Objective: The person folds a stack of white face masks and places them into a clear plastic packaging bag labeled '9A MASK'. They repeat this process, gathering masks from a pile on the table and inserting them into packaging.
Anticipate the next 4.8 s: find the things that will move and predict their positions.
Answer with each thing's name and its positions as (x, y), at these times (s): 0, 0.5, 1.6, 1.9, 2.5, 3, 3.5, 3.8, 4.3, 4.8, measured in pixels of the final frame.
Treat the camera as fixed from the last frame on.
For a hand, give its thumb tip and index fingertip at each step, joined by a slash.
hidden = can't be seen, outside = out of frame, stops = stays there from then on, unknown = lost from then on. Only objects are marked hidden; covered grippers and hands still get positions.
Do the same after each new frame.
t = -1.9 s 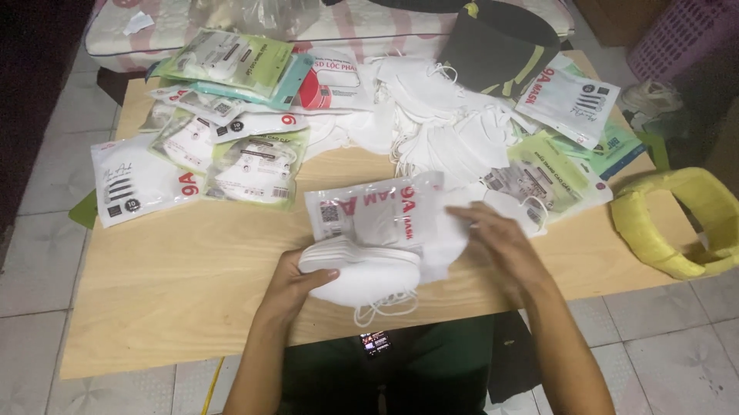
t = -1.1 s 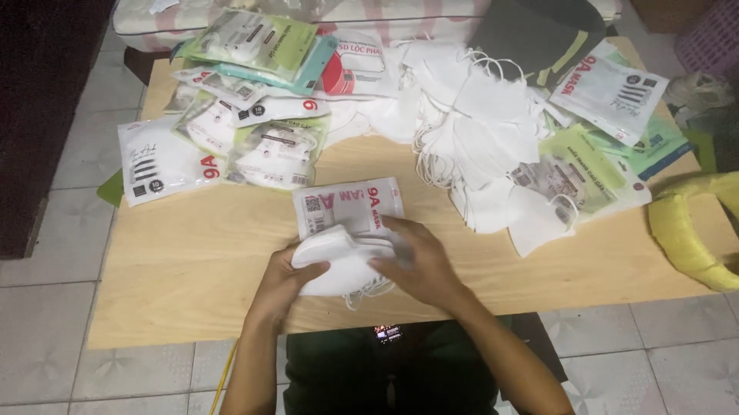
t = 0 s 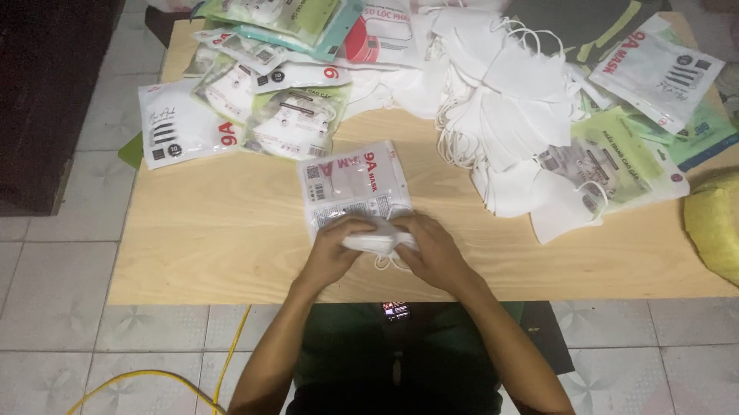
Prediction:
clear 9A MASK bag: (354, 194) (354, 194) (345, 203) (343, 212) (364, 188) (382, 181) (401, 193) (420, 215) (393, 208) (405, 207)
stack of white face masks: (376, 240) (396, 276) (456, 226) (450, 226) (429, 241) (422, 246) (420, 228) (433, 221) (411, 210) (420, 205)
left hand: (373, 245)/(378, 227) (379, 272)/(380, 260) (390, 189)/(362, 187) (385, 221)/(376, 210) (399, 220)/(399, 213) (402, 223)/(405, 216) (426, 254)/(429, 248) (439, 295)/(441, 281) (371, 231)/(357, 217) (369, 238)/(371, 217)
right hand: (399, 246)/(393, 225) (410, 282)/(416, 271) (457, 241)/(457, 241) (455, 240)/(454, 242) (432, 249)/(432, 245) (422, 252)/(426, 249) (428, 247)/(425, 232) (423, 254)/(420, 235) stops

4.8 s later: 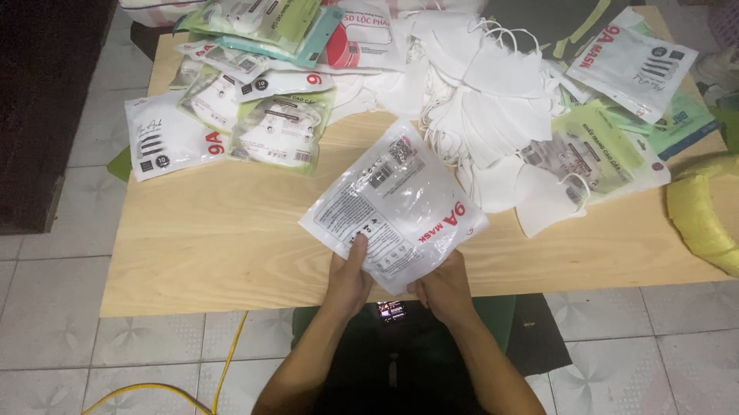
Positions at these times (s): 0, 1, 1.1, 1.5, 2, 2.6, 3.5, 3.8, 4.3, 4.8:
clear 9A MASK bag: (395, 207) (382, 212) (385, 213) (397, 226) (358, 204) (400, 248) (392, 302) (389, 299) (385, 299) (345, 201)
stack of white face masks: (410, 205) (403, 212) (404, 212) (413, 225) (372, 199) (399, 245) hidden hidden hidden hidden
left hand: (360, 240)/(363, 219) (363, 245)/(359, 230) (366, 247)/(361, 232) (382, 258)/(378, 239) (354, 239)/(341, 226) (251, 286)/(298, 237) (365, 292)/(373, 283) (351, 286)/(358, 276) (353, 280)/(355, 282) (319, 229)/(312, 207)
right hand: (412, 258)/(412, 241) (402, 269)/(405, 265) (399, 268)/(402, 265) (388, 272)/(391, 274) (420, 262)/(413, 261) (456, 264)/(449, 251) (445, 298)/(442, 295) (454, 295)/(449, 291) (443, 289)/(441, 288) (459, 256)/(457, 245)

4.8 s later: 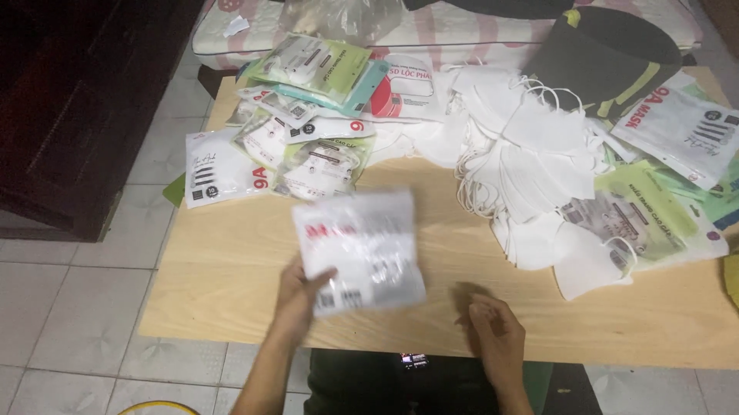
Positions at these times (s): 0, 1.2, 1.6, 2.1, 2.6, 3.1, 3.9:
clear 9A MASK bag: (359, 251) (301, 94) stops
left hand: (333, 275)/(328, 251) (358, 198)/(353, 170) outside/(389, 410) outside/(391, 410) outside/(392, 412) outside outside
right hand: (472, 311)/(470, 299) (466, 319)/(466, 309) (401, 379)/(405, 358) (383, 368)/(386, 363) (424, 413)/(424, 405) outside (386, 399)/(382, 385)

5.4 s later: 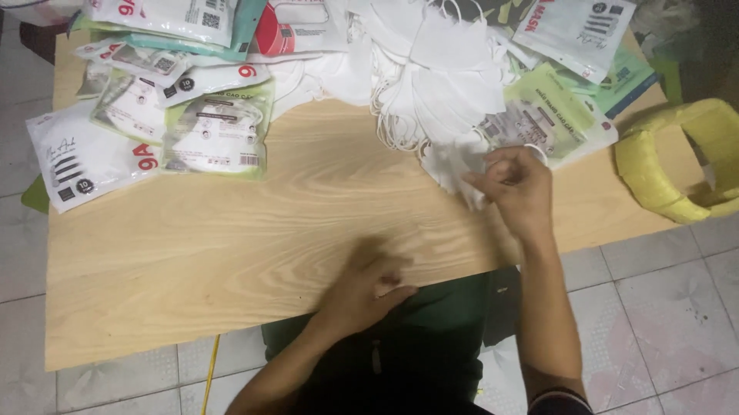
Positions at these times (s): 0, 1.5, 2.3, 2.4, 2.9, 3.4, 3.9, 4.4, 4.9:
small stack of white face masks: hidden (344, 153) (335, 150) (325, 147) (330, 153) (330, 158) (326, 158) (330, 154) (330, 168)
white face mask: hidden hidden hidden hidden hidden hidden (482, 98) (453, 98) (342, 190)
left hand: (414, 293)/(411, 261) (316, 148)/(331, 142) (314, 149)/(327, 146) (303, 147)/(316, 142) (318, 156)/(322, 148) (313, 158)/(316, 147) (303, 150)/(306, 141) (307, 147)/(308, 138) (315, 153)/(326, 144)
right hand: (467, 178)/(485, 162) (350, 139)/(365, 160) (350, 143)/(357, 161) (357, 147)/(356, 156) (424, 131)/(415, 123) (496, 119)/(495, 110) (500, 113)/(501, 104) (482, 95)/(483, 96) (334, 165)/(342, 156)

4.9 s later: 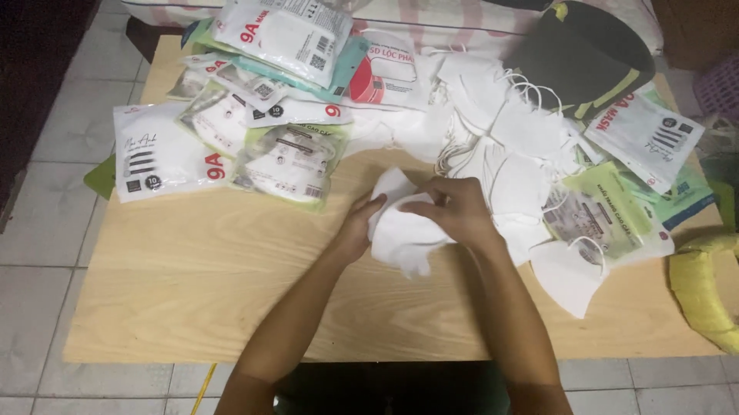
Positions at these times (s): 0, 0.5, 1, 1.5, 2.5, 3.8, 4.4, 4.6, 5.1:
small stack of white face masks: (393, 207) (405, 217) (410, 213) (408, 215) (408, 219) (387, 215) (385, 206) (385, 206) (379, 204)
white face mask: (410, 234) (407, 219) hidden hidden hidden hidden hidden hidden hidden
left hand: (384, 192)/(391, 185) (398, 214)/(402, 199) (401, 209)/(408, 214) (397, 211)/(406, 211) (404, 220)/(407, 215) (375, 197)/(380, 190) (374, 192)/(379, 191) (374, 193)/(379, 192) (364, 194)/(366, 186)
right hand: (408, 209)/(416, 202) (401, 195)/(417, 180) (414, 209)/(419, 192) (416, 208)/(421, 195) (409, 201)/(413, 198) (400, 230)/(400, 221) (392, 221)/(381, 211) (392, 220)/(381, 210) (547, 175)/(570, 172)

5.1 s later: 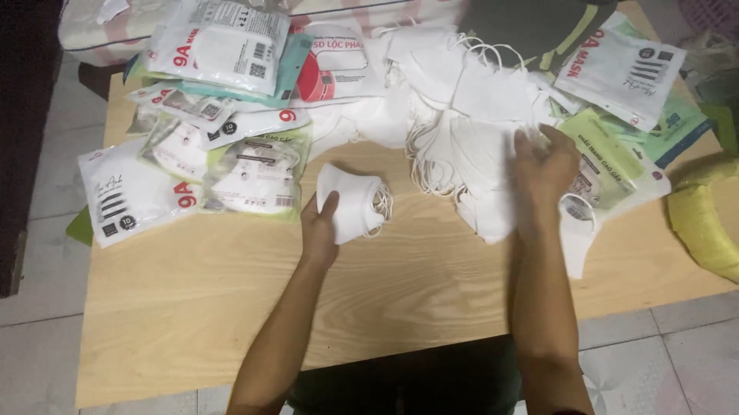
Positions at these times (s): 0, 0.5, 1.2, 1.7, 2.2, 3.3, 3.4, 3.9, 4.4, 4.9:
white face mask: (499, 148) (517, 138) (543, 107) (349, 201) (346, 199) hidden hidden hidden hidden hidden
white face mask: hidden hidden hidden hidden (480, 150) (501, 143) (500, 143) (459, 147) (401, 179) (356, 204)
left hand: (331, 195)/(334, 186) (329, 194)/(333, 186) (331, 197)/(333, 187) (326, 196)/(331, 185) (312, 193)/(326, 184) (329, 195)/(330, 185) (329, 195)/(330, 185) (330, 196)/(329, 184) (330, 196)/(332, 185) (316, 193)/(329, 186)
right hand: (510, 141)/(535, 133) (540, 143)/(559, 137) (535, 144)/(589, 111) (349, 236)/(350, 219) (347, 234)/(347, 221) (520, 137)/(530, 132) (525, 134)/(532, 131) (475, 158)/(490, 129) (393, 197)/(403, 185) (355, 209)/(364, 213)

